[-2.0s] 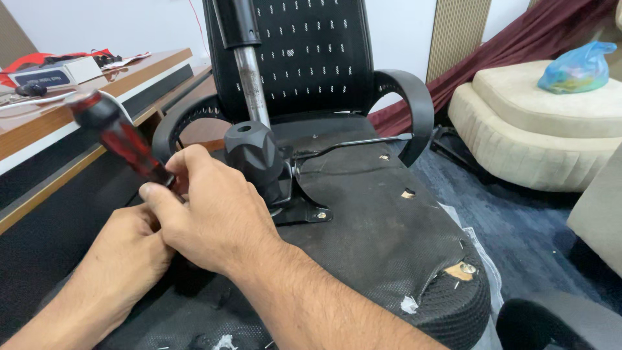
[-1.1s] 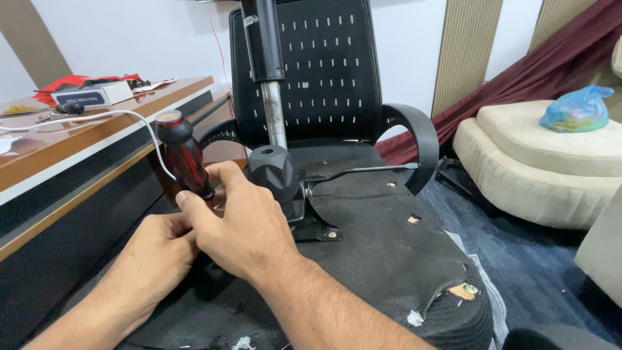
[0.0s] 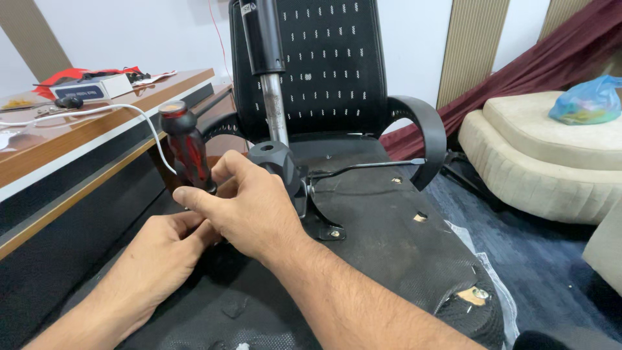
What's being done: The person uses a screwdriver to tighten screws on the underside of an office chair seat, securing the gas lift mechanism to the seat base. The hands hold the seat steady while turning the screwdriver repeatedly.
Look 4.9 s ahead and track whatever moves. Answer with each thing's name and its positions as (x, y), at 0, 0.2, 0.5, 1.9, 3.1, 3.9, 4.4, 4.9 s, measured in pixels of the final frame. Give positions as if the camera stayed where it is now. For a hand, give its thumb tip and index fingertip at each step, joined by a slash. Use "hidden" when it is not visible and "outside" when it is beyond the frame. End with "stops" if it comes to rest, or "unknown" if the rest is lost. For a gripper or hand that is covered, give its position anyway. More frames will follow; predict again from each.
left hand: (221, 215)/(228, 237) (217, 216)/(230, 237) (217, 215)/(229, 238) (216, 220)/(224, 237) (219, 213)/(228, 232) (217, 232)/(225, 240) (221, 229)/(225, 242) (213, 226)/(221, 245)
right hand: (182, 195)/(212, 191) (186, 193)/(210, 183) (184, 190)/(206, 177) (182, 190)/(211, 180) (186, 196)/(226, 185) (194, 188)/(205, 178) (187, 192)/(208, 183) (182, 195)/(212, 189)

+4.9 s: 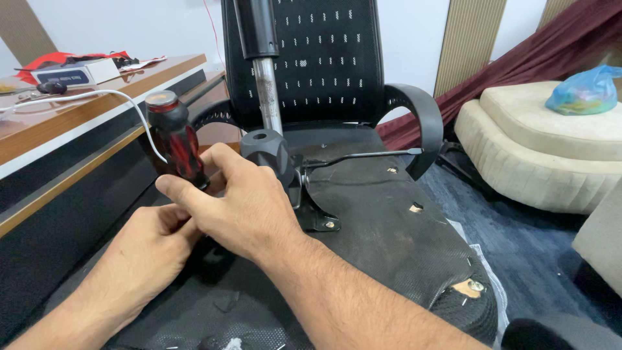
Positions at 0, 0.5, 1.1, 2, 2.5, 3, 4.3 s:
screwdriver with red and black handle: (179, 150) (174, 140) (183, 143) (169, 142) (163, 140) (173, 146) (196, 140)
left hand: (204, 219)/(213, 238) (200, 224)/(207, 244) (210, 205)/(223, 216) (201, 213)/(213, 232) (202, 206)/(213, 229) (204, 220)/(208, 235) (211, 211)/(223, 222)
right hand: (168, 187)/(201, 181) (177, 182)/(207, 168) (172, 189)/(212, 175) (171, 184)/(196, 165) (174, 187)/(194, 170) (173, 186)/(187, 165) (179, 181)/(217, 179)

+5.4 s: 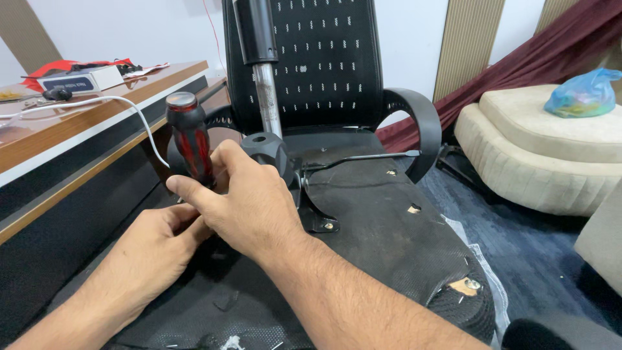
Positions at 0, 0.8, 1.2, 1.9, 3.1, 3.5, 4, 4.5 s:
screwdriver with red and black handle: (192, 149) (177, 142) (171, 148) (166, 144) (155, 147) (172, 149) (171, 147) (184, 141)
left hand: (216, 215)/(218, 237) (206, 210)/(217, 226) (206, 215)/(211, 234) (199, 218)/(205, 238) (198, 218)/(209, 231) (201, 217)/(206, 242) (212, 208)/(214, 232) (209, 211)/(217, 227)
right hand: (175, 184)/(212, 184) (178, 179)/(198, 167) (176, 190)/(194, 168) (180, 183)/(196, 166) (177, 186)/(185, 153) (173, 193)/(199, 183) (171, 190)/(204, 181) (182, 178)/(207, 169)

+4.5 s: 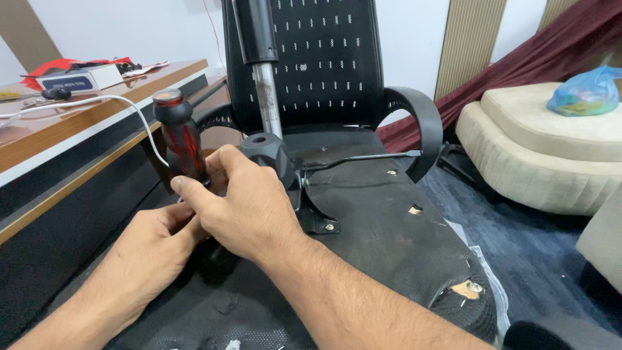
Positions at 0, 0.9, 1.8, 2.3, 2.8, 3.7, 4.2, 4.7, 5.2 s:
screwdriver with red and black handle: (184, 146) (178, 146) (200, 139) (177, 151) (196, 150) (170, 144) (174, 154) (165, 152) (174, 148)
left hand: (209, 215)/(217, 230) (209, 215)/(215, 235) (218, 207)/(230, 224) (209, 218)/(211, 249) (209, 231)/(216, 242) (207, 222)/(220, 233) (205, 234)/(208, 246) (204, 229)/(209, 240) (201, 233)/(209, 245)
right hand: (181, 184)/(207, 173) (173, 184)/(192, 172) (184, 173)/(213, 177) (165, 181)/(194, 168) (176, 175)/(197, 182) (176, 184)/(192, 166) (173, 188)/(190, 175) (168, 189)/(184, 181) (170, 187)/(185, 175)

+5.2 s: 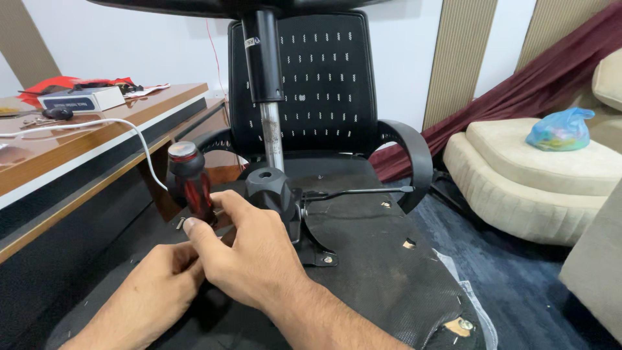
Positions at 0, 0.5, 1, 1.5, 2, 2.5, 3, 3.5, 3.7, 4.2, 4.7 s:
screwdriver with red and black handle: (194, 190) (193, 188) (195, 187) (189, 187) (179, 192) (201, 189) (223, 183) (203, 193) (201, 192) (199, 189) (202, 185)
left hand: (206, 265)/(213, 277) (207, 259)/(216, 266) (207, 263)/(219, 270) (214, 257)/(218, 272) (208, 264)/(205, 278) (210, 258)/(218, 268) (218, 251)/(229, 260) (214, 246)/(217, 268) (214, 254)/(216, 267) stops
right hand: (191, 228)/(201, 213) (199, 226)/(209, 207) (196, 229)/(204, 216) (200, 226)/(207, 209) (193, 237)/(200, 211) (195, 227)/(208, 208) (201, 212)/(223, 209) (193, 229)/(219, 219) (196, 223)/(206, 209) (192, 226)/(204, 210) (201, 223)/(213, 206)

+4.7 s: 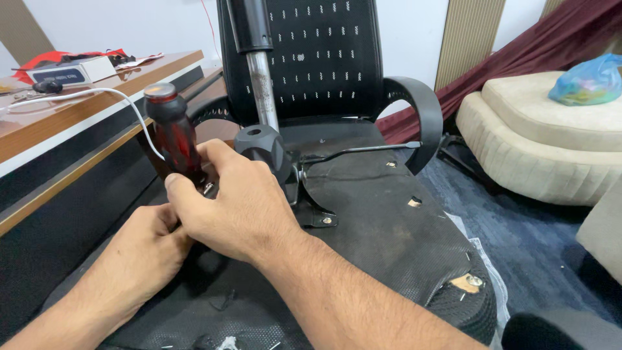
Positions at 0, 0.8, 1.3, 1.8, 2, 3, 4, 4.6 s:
screwdriver with red and black handle: (177, 143) (178, 148) (166, 145) (175, 145) (215, 162) (175, 137) (176, 143) (172, 142)
left hand: (203, 223)/(210, 233) (206, 215)/(215, 233) (199, 219)/(206, 236) (210, 222)/(215, 237) (205, 233)/(210, 242) (201, 205)/(218, 222) (208, 214)/(213, 230) (204, 218)/(212, 230)
right hand: (177, 184)/(195, 168) (167, 187)/(196, 188) (172, 189)/(205, 175) (161, 184)/(195, 175) (165, 192)/(206, 194) (169, 175)/(197, 166) (164, 181)/(185, 163) (168, 184)/(202, 180)

